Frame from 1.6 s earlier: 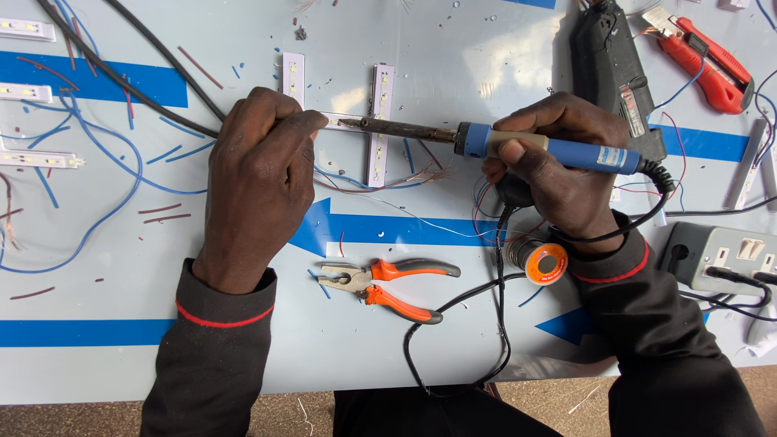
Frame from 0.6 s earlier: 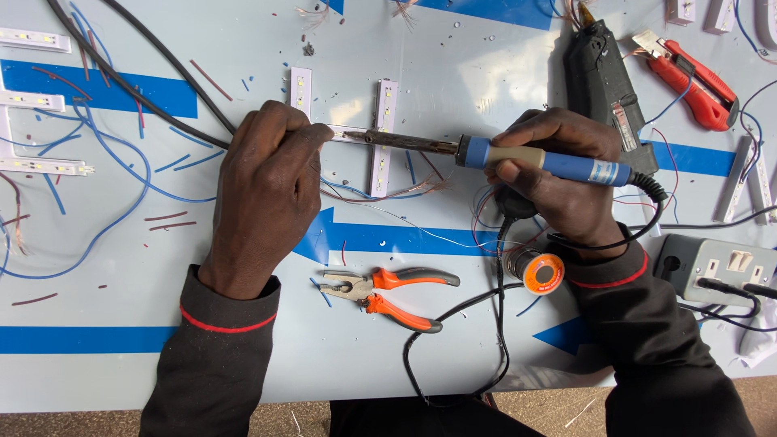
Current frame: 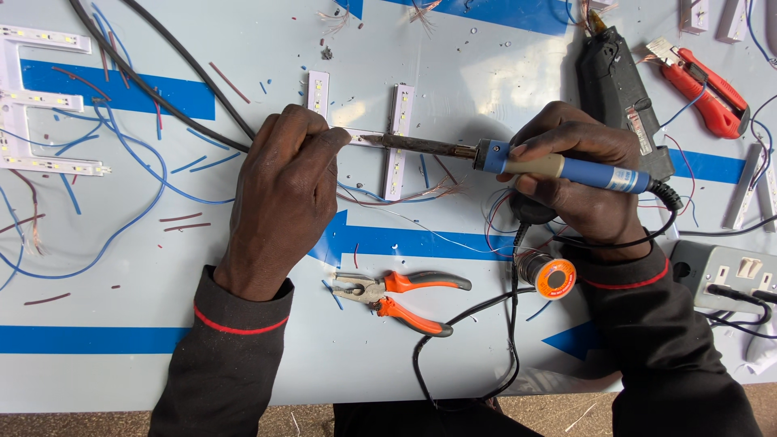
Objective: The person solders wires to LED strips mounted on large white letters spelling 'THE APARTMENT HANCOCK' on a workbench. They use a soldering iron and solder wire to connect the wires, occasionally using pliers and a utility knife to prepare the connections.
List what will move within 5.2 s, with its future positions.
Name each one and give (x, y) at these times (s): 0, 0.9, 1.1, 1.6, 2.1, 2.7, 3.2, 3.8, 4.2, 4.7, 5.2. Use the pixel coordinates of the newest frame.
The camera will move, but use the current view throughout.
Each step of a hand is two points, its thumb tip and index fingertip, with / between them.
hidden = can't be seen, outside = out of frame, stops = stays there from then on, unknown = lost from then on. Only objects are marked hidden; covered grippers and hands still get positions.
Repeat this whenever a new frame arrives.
blue soldering iron: (518, 160) (514, 165) (513, 166) (519, 162) (569, 152) outside outside outside (581, 153) (546, 181) (545, 191)
short piece of silver solder wire: hidden hidden hidden hidden hidden (413, 148) outside (435, 67) (410, 107) (386, 144) (393, 147)
left hand: (325, 142)/(344, 135) (321, 142)/(342, 134) (322, 139)/(343, 134) (322, 139)/(345, 133) (324, 131)/(340, 135) (410, 109)/(403, 99) (465, 5)/(455, 8) (481, 80)/(463, 85) (367, 152)/(361, 156) (377, 151)/(374, 147) (378, 147)/(373, 170)
right hand: (516, 183)/(515, 155) (510, 185)/(511, 163) (510, 184)/(510, 162) (518, 182)/(518, 156) (585, 165)/(574, 137) outside unknown

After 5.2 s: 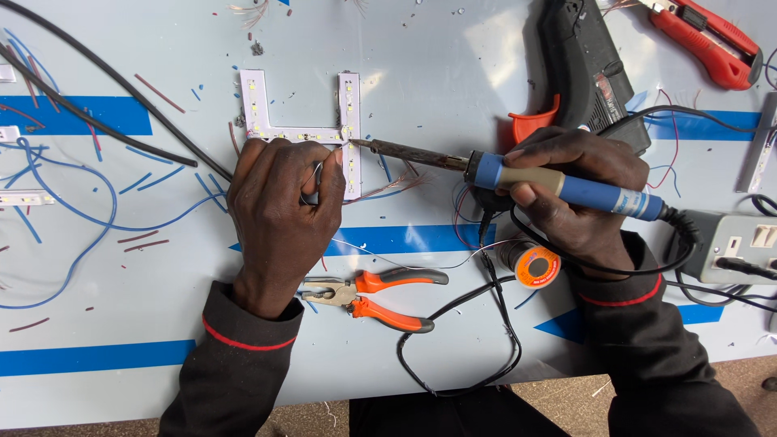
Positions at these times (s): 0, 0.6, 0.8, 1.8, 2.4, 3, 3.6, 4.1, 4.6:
blue soldering iron: (512, 176) (513, 180) (515, 179) (514, 180) (515, 180) (513, 183) (517, 184) (508, 192) (516, 190)
left hand: (328, 146)/(325, 171) (329, 145)/(326, 170) (329, 147)/(327, 170) (319, 152)/(325, 163) (319, 152)/(325, 163) (321, 151)/(327, 162) (324, 148)/(329, 156) (304, 154)/(320, 157) (324, 158)/(332, 160)
right hand: (515, 184)/(518, 163) (516, 188)/(518, 166) (520, 188)/(520, 165) (519, 188)/(519, 165) (519, 188)/(519, 164) (516, 190)/(519, 169) (525, 192)/(528, 167) (511, 201)/(513, 187) (524, 197)/(523, 180)

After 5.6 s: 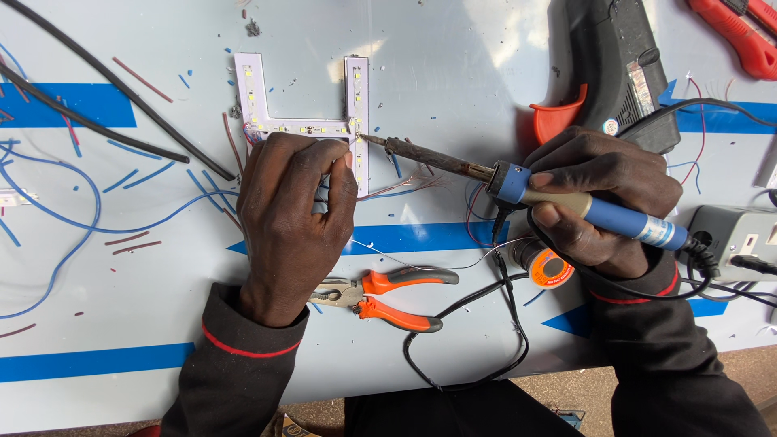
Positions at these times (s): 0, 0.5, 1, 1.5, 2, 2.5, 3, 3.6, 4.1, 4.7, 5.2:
blue soldering iron: (535, 192) (536, 191) (533, 196) (535, 195) (542, 191) (539, 191) (592, 155) (763, 188) outside (695, 202) (548, 134)
left hand: (334, 150)/(343, 152) (335, 149)/(345, 152) (336, 148)/(345, 152) (338, 147)/(346, 152) (338, 146)/(348, 150) (330, 155)/(343, 155) (325, 162)/(336, 143) (398, 222)/(410, 210) (464, 189)/(466, 158) (471, 177)/(475, 157) (454, 162)/(454, 163)
right hand: (540, 202)/(541, 183) (540, 199)/(540, 180) (539, 208)/(537, 190) (542, 205)/(538, 185) (550, 200)/(545, 181) (548, 198)/(545, 177) (625, 174)/(602, 140) outside/(772, 161) outside (624, 254)/(636, 207) (546, 172)/(541, 173)

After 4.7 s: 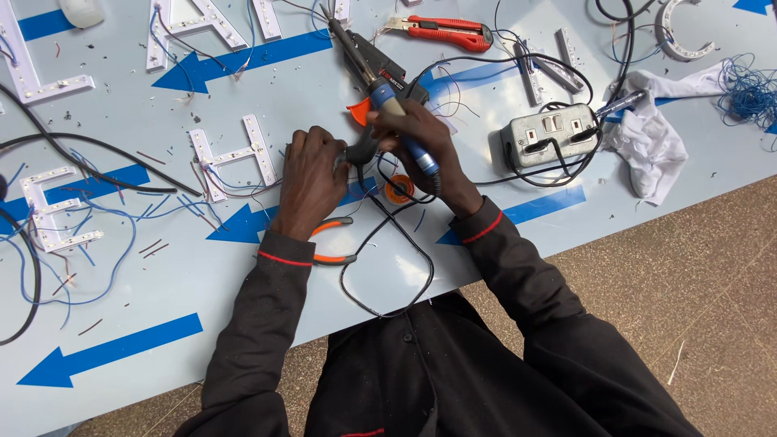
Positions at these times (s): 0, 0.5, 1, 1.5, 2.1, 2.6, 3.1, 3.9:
blue soldering iron: (390, 109) (364, 121) (420, 125) (427, 126) (386, 107) (396, 109) (387, 116) (384, 120)
orange solder spool: (398, 188) (398, 188) (419, 185) (416, 187) (416, 187) hidden hidden hidden
left hand: (344, 163)/(343, 152) (334, 160)/(334, 160) (319, 163)/(315, 151) (354, 112)/(352, 110) (347, 130)/(360, 131) (355, 134)/(366, 143) (360, 143)/(371, 151) (361, 145)/(369, 143)
right hand: (380, 147)/(369, 122) (386, 145)/(364, 140) (437, 155)/(413, 143) (433, 165)/(413, 142) (381, 140)/(373, 133) (383, 144)/(381, 135) (379, 151)/(377, 144) (376, 146)/(372, 144)

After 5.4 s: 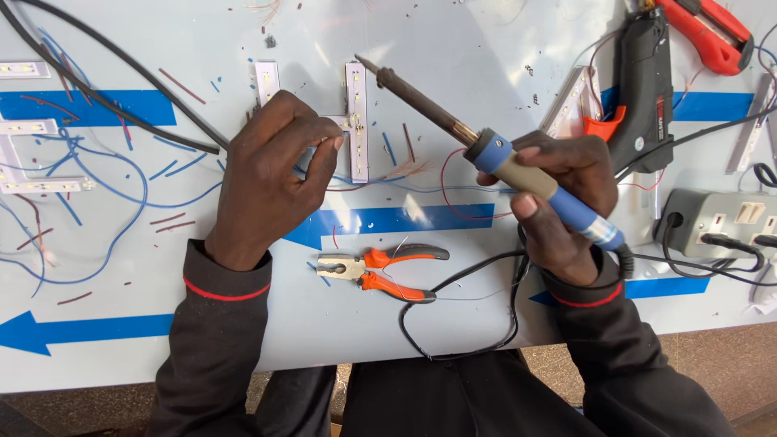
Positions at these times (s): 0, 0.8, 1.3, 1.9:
blue soldering iron: (512, 171) (506, 220) (489, 212) (486, 209)
left hand: (330, 135)/(332, 134) (330, 113)/(328, 136) (337, 123)/(326, 136) (329, 127)/(337, 134)
right hand: (523, 196)/(536, 159) (516, 244)/(518, 214) (498, 235)/(495, 210) (490, 229)/(485, 207)

